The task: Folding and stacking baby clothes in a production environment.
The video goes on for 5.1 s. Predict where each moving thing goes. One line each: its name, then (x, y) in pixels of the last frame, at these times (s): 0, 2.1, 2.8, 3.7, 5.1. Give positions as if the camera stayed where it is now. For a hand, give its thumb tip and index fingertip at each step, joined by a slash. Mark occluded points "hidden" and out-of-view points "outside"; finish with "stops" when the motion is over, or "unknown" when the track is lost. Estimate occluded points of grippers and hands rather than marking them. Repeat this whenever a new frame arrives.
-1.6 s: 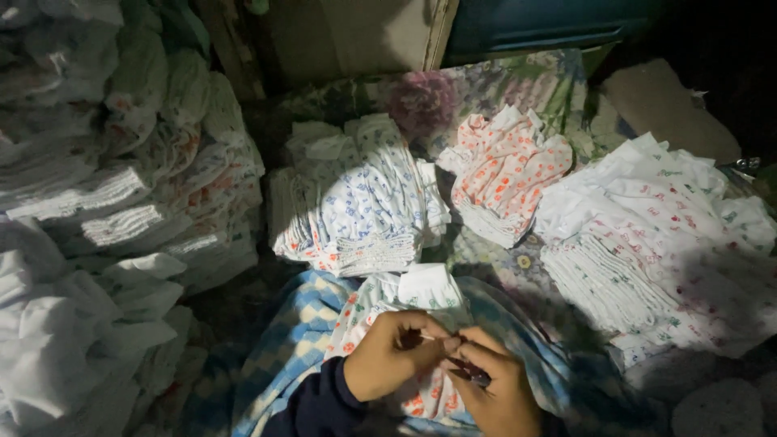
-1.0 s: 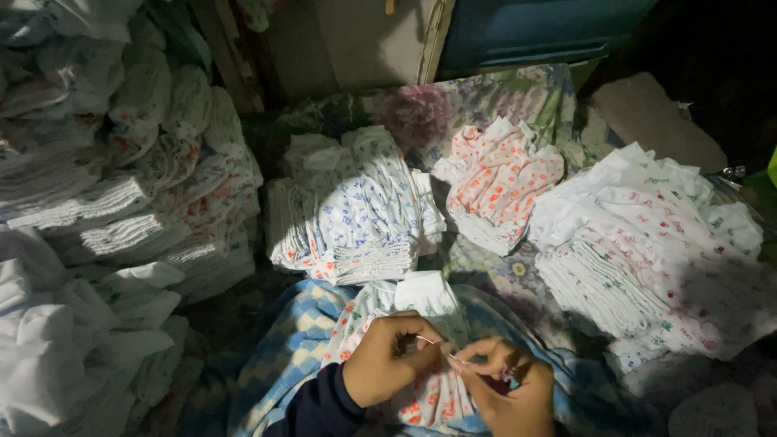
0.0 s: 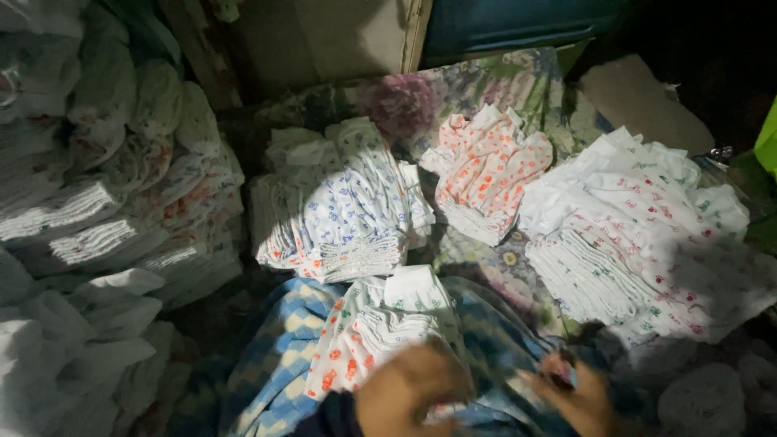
bundle of orange-print baby pants: (382, 340) (9, 315) (77, 307) stops
bundle of blue- and green-print baby pants: (357, 209) (357, 209) (343, 204) (349, 197) (416, 323)
left hand: (454, 421)/(470, 392) (3, 256)/outside (312, 262)/(298, 235) (340, 183)/(368, 157) (370, 404)/(393, 387)
right hand: (531, 380)/(550, 381) (366, 281)/(366, 229) (376, 235)/(365, 219) (391, 195)/(378, 159) (458, 419)/(451, 398)

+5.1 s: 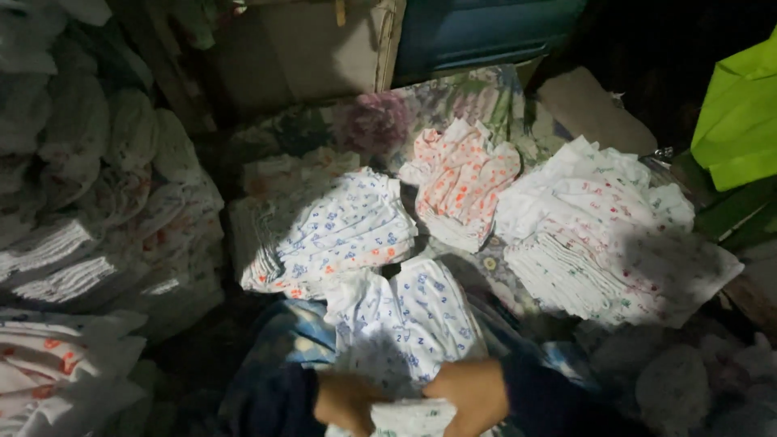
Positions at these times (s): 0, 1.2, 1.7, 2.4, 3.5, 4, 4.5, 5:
left hand: (363, 431)/(384, 410) (353, 343)/(353, 321) (335, 335)/(331, 327) (356, 339)/(355, 312) (398, 350)/(417, 317) stops
right hand: outside/(443, 418) (427, 339)/(427, 322) (445, 320)/(441, 313) (429, 332)/(428, 301) (424, 340)/(423, 329) (421, 346)/(423, 330) (432, 324)/(433, 318) (441, 322)/(437, 307)

